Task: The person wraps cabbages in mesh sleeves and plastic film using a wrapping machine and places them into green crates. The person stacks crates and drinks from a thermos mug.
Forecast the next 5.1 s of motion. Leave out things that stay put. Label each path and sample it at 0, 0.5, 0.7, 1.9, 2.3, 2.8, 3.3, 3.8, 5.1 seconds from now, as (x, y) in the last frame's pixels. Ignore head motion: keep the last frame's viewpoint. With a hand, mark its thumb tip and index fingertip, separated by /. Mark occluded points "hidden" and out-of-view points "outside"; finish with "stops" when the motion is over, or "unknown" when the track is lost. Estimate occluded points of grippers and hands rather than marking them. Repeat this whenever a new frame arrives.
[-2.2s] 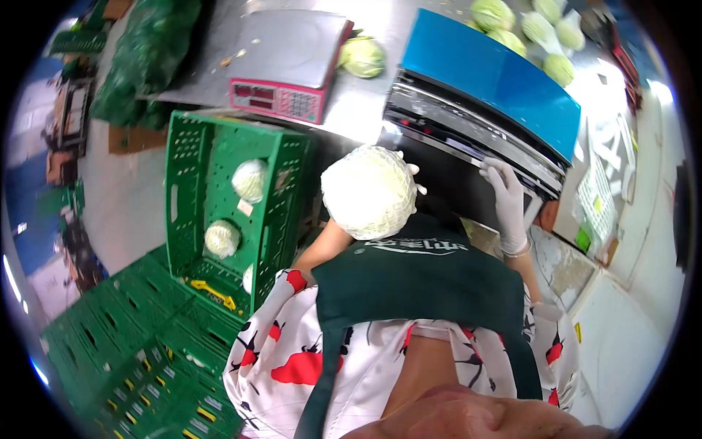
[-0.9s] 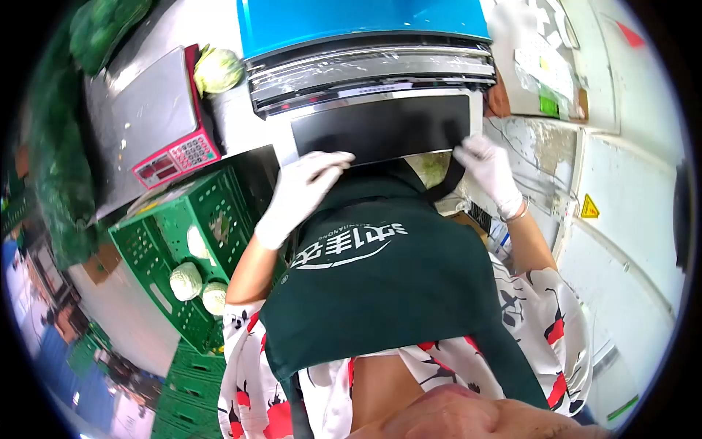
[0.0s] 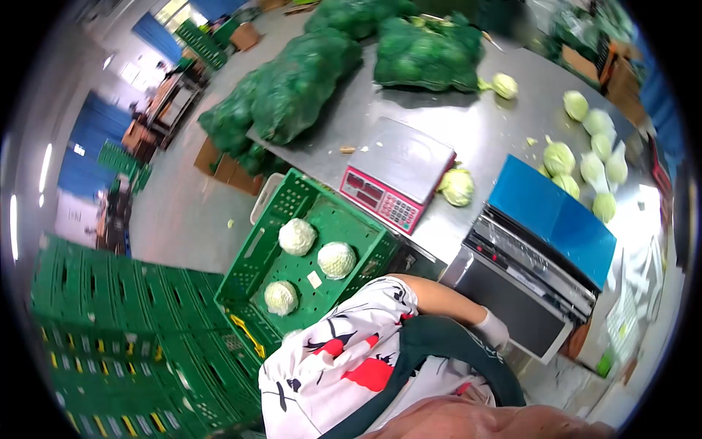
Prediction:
left hand: (488, 355)/(490, 354) (489, 359)/(494, 357) (488, 363)/(491, 361) (489, 369)/(486, 370) (494, 371)/(490, 372) (484, 379)/(487, 378) (480, 383)/(485, 384) (492, 374)/(492, 374) (395, 326)/(395, 327)
right hand: (496, 349)/(499, 347) (504, 329)/(505, 325) (503, 330)/(504, 326) (497, 343)/(497, 339) (495, 341)/(495, 337) (492, 367)/(490, 362) (487, 390)/(484, 385) (484, 405)/(481, 399) (485, 400)/(479, 396)

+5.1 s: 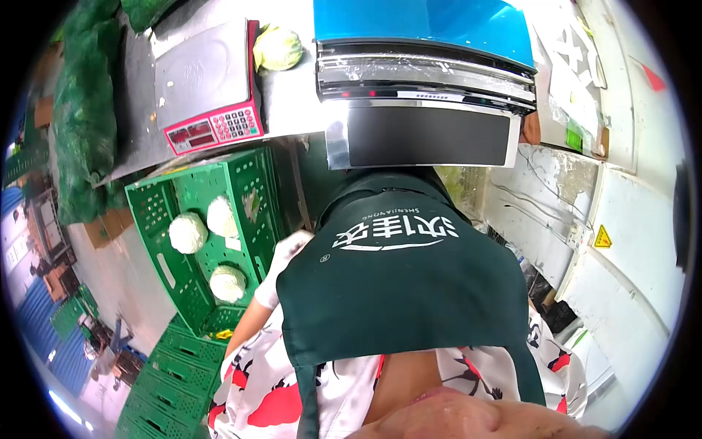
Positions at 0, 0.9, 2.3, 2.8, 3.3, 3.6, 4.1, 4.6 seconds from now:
pale green cabbage: outside outside (209, 55) (184, 86) (180, 84) (196, 77) outside outside
leafy green cabbage: (278, 48) (278, 48) (278, 48) (274, 53) (263, 68) outside outside outside
white foam mesh sleeve: outside outside (210, 57) (185, 88) (179, 83) (200, 79) (396, 2) outside
left hand: (317, 248)/(319, 248) (300, 129)/(309, 118) (192, 50)/(193, 56) (201, 114)/(164, 140) (201, 76)/(152, 106) (187, 71)/(184, 72) outside outside
right hand: (474, 254)/(465, 251) (517, 84)/(516, 72) outside (265, 56)/(255, 27) (260, 71)/(264, 68) outside outside (401, 12)/outside

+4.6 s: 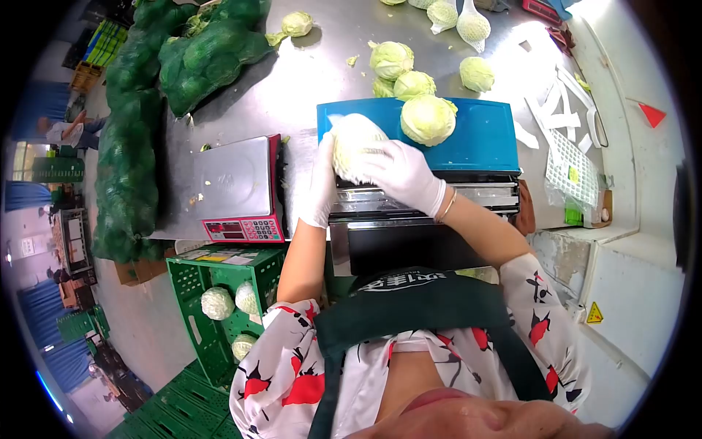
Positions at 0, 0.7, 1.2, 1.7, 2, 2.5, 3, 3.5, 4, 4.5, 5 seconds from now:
pale green cabbage: (358, 148) (360, 150) (359, 147) (370, 158) (371, 124) (403, 142) (407, 151) (407, 151) (407, 151) (407, 151) (411, 137)
leafy green cabbage: (428, 120) (428, 120) (428, 120) (428, 120) (428, 120) (428, 120) (428, 120) (428, 120) (428, 120) (428, 120) (501, 130)
white foam mesh sleeve: (358, 146) (358, 147) (358, 131) (358, 117) (403, 64) (438, 136) (454, 234) (413, 233) (440, 236) (428, 147) (432, 139)
left hand: (328, 135)/(341, 126) (347, 166)/(314, 121) (319, 166)/(313, 128) (328, 160)/(323, 131) (384, 154)/(342, 114) (420, 163)/(387, 130) (424, 187)/(418, 153) (389, 210)/(406, 192) (402, 255)/(410, 256) (372, 132)/(367, 136) (388, 110)/(409, 111)
right hand: (373, 174)/(360, 163) (373, 122)/(357, 109) (346, 121)/(333, 108) (325, 81)/(307, 57) (451, 22)/(441, 6) (472, 118)/(463, 120) (464, 172)/(453, 146) (479, 200)/(460, 178) (521, 216)/(500, 205) (491, 133)/(493, 136) (466, 108)/(455, 109)

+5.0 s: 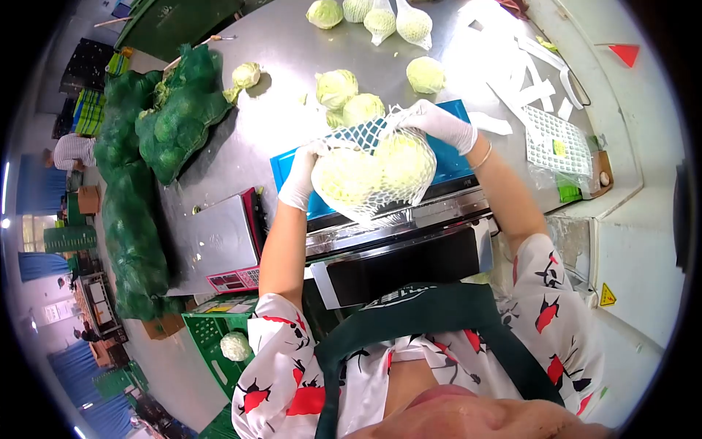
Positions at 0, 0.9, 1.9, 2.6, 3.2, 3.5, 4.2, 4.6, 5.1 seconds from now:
pale green cabbage: (346, 179) (349, 183) (322, 189) (352, 222) (370, 286) (370, 284) (368, 326) (325, 325) (220, 339)
leafy green cabbage: (404, 164) (391, 173) (383, 166) (412, 206) (417, 276) (417, 278) (410, 311) (355, 313) (242, 336)
white foam mesh sleeve: (374, 170) (372, 178) (344, 185) (376, 216) (389, 283) (387, 283) (367, 331) (319, 334) (232, 337)
left hand: (324, 153)/(345, 147) (343, 169)/(340, 147) (283, 252)/(258, 218) (341, 240)/(342, 214) (358, 305)/(358, 289) (330, 299)/(327, 284) (327, 300)/(340, 288) (271, 324)/(293, 306) (208, 350)/(213, 333)
right hand: (398, 128)/(389, 133) (401, 138)/(392, 137) (468, 200)/(463, 169) (420, 221)/(417, 195) (435, 285)/(423, 283) (458, 272)/(458, 279) (387, 283)/(373, 297) (351, 283)/(336, 294) (264, 343)/(262, 322)

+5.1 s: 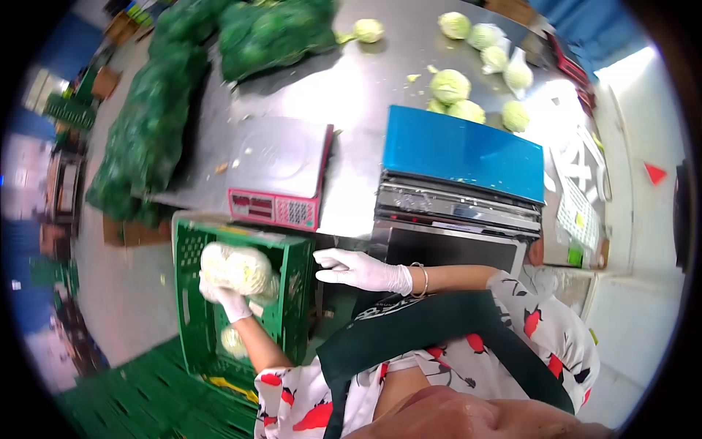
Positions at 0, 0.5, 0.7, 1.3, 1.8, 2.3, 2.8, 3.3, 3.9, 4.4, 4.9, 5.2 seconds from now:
pale green cabbage: (222, 264) hidden hidden hidden hidden (256, 255) stops
round green cabbage: (450, 86) (450, 86) (450, 86) (447, 85) (494, 116) (511, 163) (509, 164) (509, 164) (509, 164) (498, 164) stops
white foam mesh sleeve: (548, 177) (548, 177) (548, 177) (520, 150) (526, 152) (615, 180) (501, 224) (503, 215) (493, 160) (490, 154) (496, 164) (496, 164)
left hand: (200, 272)/(212, 255) (200, 233)/(193, 235) (316, 119)/(300, 105) (455, 71)/(446, 76) (506, 121)/(486, 90) (507, 168)/(510, 144) (503, 182)/(510, 178) (481, 214)/(488, 211) (471, 138)/(475, 144) (467, 126)/(479, 117) (456, 168)/(440, 137) (415, 196)/(406, 170)
right hand: (323, 278)/(318, 255) (504, 168)/(495, 166) (562, 145)/(562, 144) (529, 155)/(527, 147) (521, 149)/(519, 148) (589, 130)/(588, 120) (532, 185)/(534, 164) (563, 206)/(546, 200) (521, 160)/(511, 153) (503, 166)/(515, 144) (526, 180)/(537, 171) (512, 210)/(522, 205)

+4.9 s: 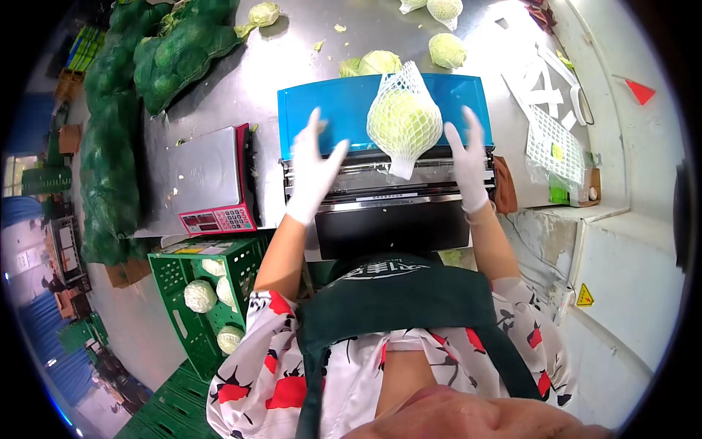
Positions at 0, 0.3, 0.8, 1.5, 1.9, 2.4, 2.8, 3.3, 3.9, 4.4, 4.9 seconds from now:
round green cabbage: (403, 122) (403, 122) (403, 122) (402, 242) (391, 243) (392, 254) (404, 266) (335, 271) (184, 278) hidden hidden
white foam mesh sleeve: (404, 121) (404, 121) (404, 121) (403, 240) (391, 242) (392, 252) (405, 263) (339, 266) (184, 278) hidden hidden
left hand: (341, 144)/(316, 115) (320, 180)/(300, 158) (330, 189)/(307, 117) (389, 249)/(381, 219) (363, 241)/(375, 244) (342, 258)/(348, 257) (378, 255)/(382, 244) (298, 243)/(320, 237) (172, 299)/(180, 286) (226, 146)/(222, 136) (255, 115)/(254, 111)
right hand: (445, 129)/(463, 114) (448, 165)/(461, 155) (509, 197)/(507, 160) (423, 242)/(416, 220) (417, 233)/(406, 241) (444, 251)/(439, 262) (429, 249)/(424, 247) (382, 214)/(376, 200) (390, 145)/(384, 141) outside/(465, 1) outside

